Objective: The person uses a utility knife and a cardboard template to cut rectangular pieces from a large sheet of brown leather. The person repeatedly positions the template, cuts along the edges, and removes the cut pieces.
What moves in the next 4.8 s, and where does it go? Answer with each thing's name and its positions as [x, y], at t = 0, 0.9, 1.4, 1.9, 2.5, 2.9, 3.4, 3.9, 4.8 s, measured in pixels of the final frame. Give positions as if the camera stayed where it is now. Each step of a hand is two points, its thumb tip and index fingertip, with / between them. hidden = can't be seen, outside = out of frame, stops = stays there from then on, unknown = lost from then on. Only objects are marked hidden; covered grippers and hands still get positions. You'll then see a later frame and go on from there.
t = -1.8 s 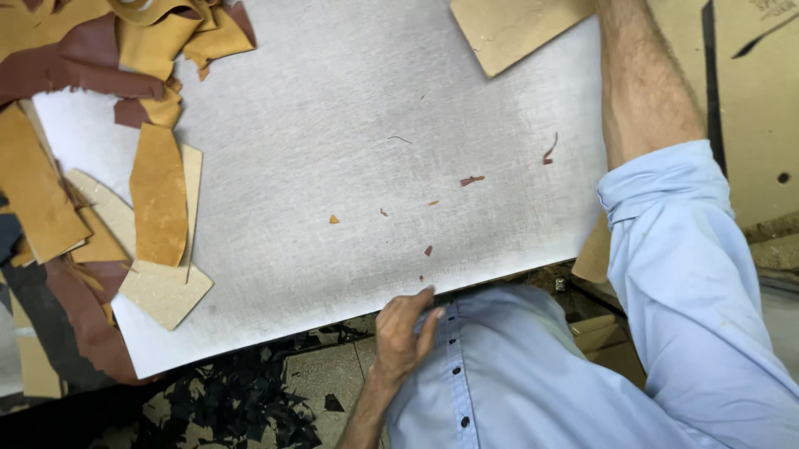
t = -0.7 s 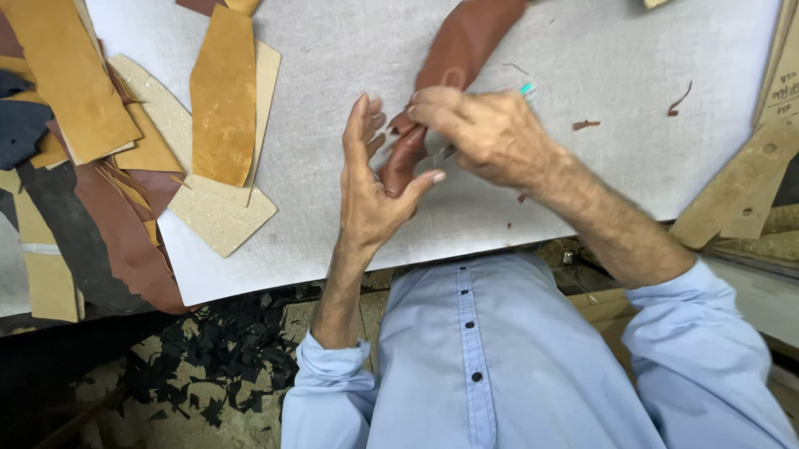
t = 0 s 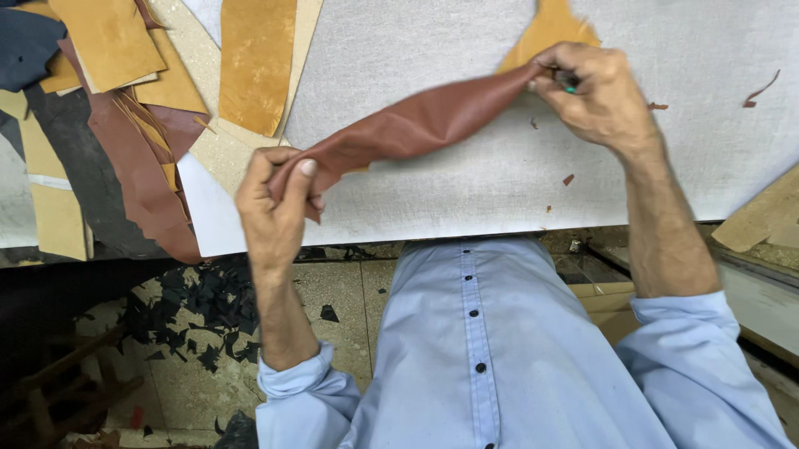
teal utility knife: [567, 82] [656, 153] [650, 146] [771, 108] [727, 180] [731, 190] [622, 214] [666, 243] [636, 179]
ragged brown leather sheet: [418, 122] [535, 125] [528, 127] [554, 51] [551, 130] [526, 128] [538, 115] stops
left hand: [304, 159]/[304, 158] [420, 188]/[384, 164] [392, 182]/[385, 185] [335, 71]/[321, 67] [494, 202]/[458, 127] [647, 243]/[653, 143] [480, 159]/[433, 87] [511, 179]/[467, 115] [471, 248]/[449, 220]
right hand: [536, 81]/[537, 72] [620, 142]/[652, 126] [607, 146]/[636, 143] [741, 63]/[749, 66] [693, 144]/[710, 153] [709, 172]/[739, 152] [543, 177]/[562, 139] [566, 185]/[634, 139] [590, 180]/[656, 131]

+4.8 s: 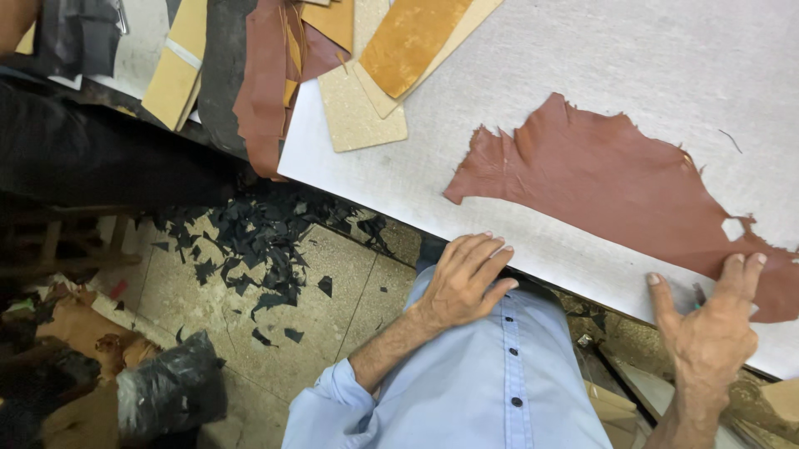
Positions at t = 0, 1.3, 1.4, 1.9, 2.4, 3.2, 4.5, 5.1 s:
teal utility knife: [700, 299] [495, 257] [499, 262] [627, 292] [689, 294] [641, 312] [612, 260] [720, 256]
cardboard template with hole: [443, 52] [409, 161] [421, 161] [541, 211] [600, 207] [605, 212] [618, 218] [608, 210]
tan-backed cut leather panel: [412, 40] [444, 199] [426, 197] [354, 140] [366, 138] stops
left hand: [514, 285]/[508, 250] [377, 203]/[395, 194] [346, 177]/[367, 168] [316, 130]/[313, 79] [500, 213]/[505, 190] [511, 217]/[509, 199] [499, 192]/[503, 161] [538, 229]/[554, 194]
right hand: [654, 280]/[742, 264] [500, 197]/[492, 197] [504, 197]/[499, 193] [614, 250]/[619, 240] [681, 264]/[697, 253] [642, 309]/[666, 264] [557, 224]/[586, 198] [723, 245]/[739, 241]

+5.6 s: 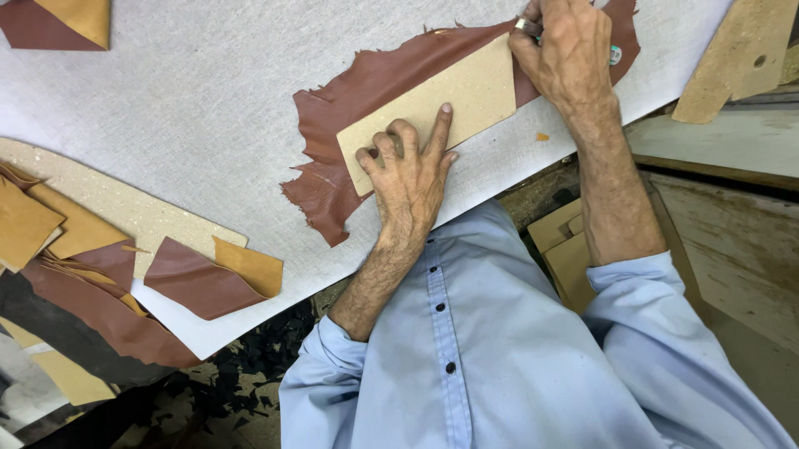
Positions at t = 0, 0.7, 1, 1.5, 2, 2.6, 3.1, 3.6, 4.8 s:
teal utility knife: [562, 37] [537, 108] [537, 105] [532, 67] [522, 82] [446, 169] [451, 176] [632, 98] [572, 19]
left hand: [454, 157]/[445, 109] [408, 171]/[391, 140] [404, 174]/[390, 142] [431, 150]/[448, 95] [438, 149]/[461, 88] [419, 121]/[448, 90] [411, 123]/[452, 92] [402, 142]/[441, 98] [472, 237]/[437, 145]
right hand: [530, 23]/[539, 19] [503, 116]/[514, 69] [503, 116]/[514, 68] [526, 64]/[533, 50] [527, 103]/[526, 79] [427, 186]/[411, 178] [392, 208]/[385, 199] [593, 104]/[585, 99] [566, 29]/[551, 26]

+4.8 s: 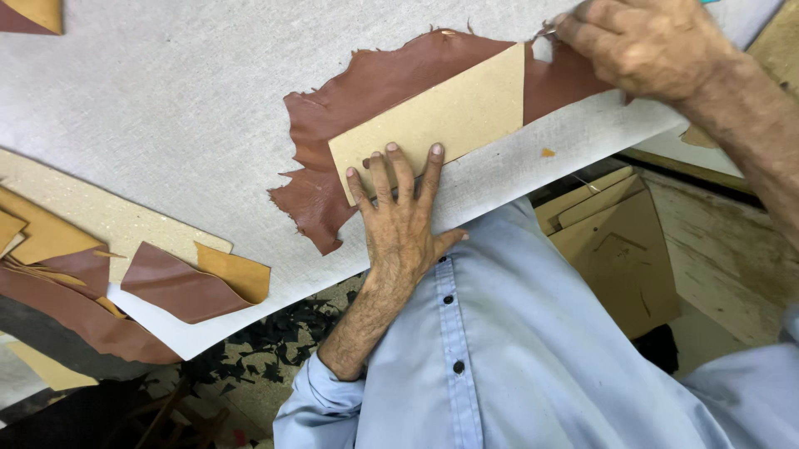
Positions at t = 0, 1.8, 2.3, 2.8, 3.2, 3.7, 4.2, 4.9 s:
teal utility knife: [593, 21] [479, 158] [481, 67] [506, 73] [524, 77] [394, 200] [455, 117] [550, 48]
ragged brown leather sheet: [393, 77] [368, 80] [268, 126] [174, 135] stops
cardboard template with hole: [434, 120] [434, 120] [429, 105] outside outside stops
tan-backed cut leather panel: [194, 282] [194, 282] [194, 282] [194, 282] [207, 283] [239, 271] [338, 179] [436, 105]
left hand: [466, 240]/[437, 147] [361, 73]/[351, 53] [233, 75]/[205, 44] [133, 167]/[47, 144] [190, 240]/[175, 236] [204, 288]/[206, 288] [271, 212]/[230, 191] [370, 144]/[338, 89]
right hand: [586, 32]/[570, 26] [440, 154]/[459, 109] [467, 123]/[467, 44] outside [505, 76]/[513, 52] [357, 179]/[341, 183] [424, 123]/[444, 90] [511, 66]/[550, 25]

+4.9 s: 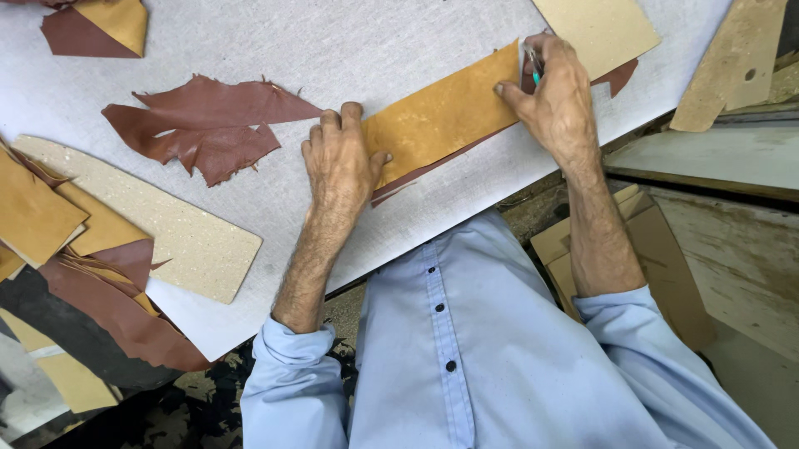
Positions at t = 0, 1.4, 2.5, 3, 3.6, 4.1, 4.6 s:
teal utility knife: [534, 69] [606, 267] [484, 114] [532, 122] [516, 129] [652, 73] [638, 64]
ragged brown leather sheet: [206, 125] [206, 125] [206, 125] [206, 125] [206, 125] [245, 110] [358, 110]
cardboard template with hole: [599, 31] [646, 211] hidden hidden hidden hidden hidden
tan-backed cut leather panel: [439, 115] [392, 67] [277, 115] hidden hidden hidden hidden
brown cut leather rectangle: [431, 166] [501, 72] outside hidden hidden hidden hidden
small brown leather offcut: [618, 77] [618, 77] [618, 77] [618, 77] [618, 77] [578, 64] [567, 63]
left hand: [384, 157]/[356, 110] [349, 104]/[345, 86] [240, 100]/[221, 48] unknown
right hand: [503, 85]/[532, 50] [632, 233]/[632, 236] [463, 116]/[467, 111] [499, 112]/[508, 122] [488, 123]/[499, 124] [609, 77]/[637, 67] [607, 71]/[624, 76]

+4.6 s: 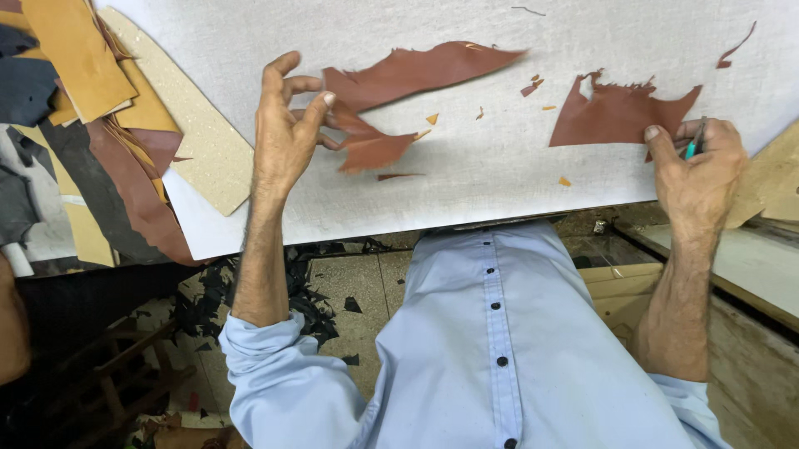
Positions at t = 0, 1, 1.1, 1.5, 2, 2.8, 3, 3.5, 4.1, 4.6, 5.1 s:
teal utility knife: [693, 142] [528, 189] [534, 155] [530, 161] [519, 252] [545, 131] [552, 134] [564, 183] [761, 167] [665, 170] [647, 202]
ragged brown leather sheet: [393, 90] [423, 210] [425, 190] [438, 184] hidden hidden hidden hidden hidden hidden hidden
small brown leather offcut: [618, 116] [472, 161] [478, 139] [477, 142] hidden hidden hidden hidden hidden hidden hidden
long branching brown leather piece: outside outside outside outside outside outside [335, 43] [389, 64] [532, 128] [551, 137] [540, 123]
left hand: [314, 91]/[285, 50] [407, 253]/[406, 247] [398, 217]/[397, 214] [418, 188]/[417, 166] [412, 251]/[415, 233] [368, 60]/[364, 57] [480, 137]/[478, 141] [374, 108]/[349, 48] [472, 175]/[486, 105] [503, 103]/[497, 72] [444, 61]/[449, 4]
right hand: [659, 138]/[675, 150] [501, 169]/[504, 162] [506, 144]/[505, 138] [515, 158]/[515, 144] [486, 250]/[490, 230] [518, 123]/[529, 120] [519, 126]/[523, 115] [538, 153]/[531, 149] [738, 123]/outside [652, 142]/[658, 145] [625, 176]/[632, 194]

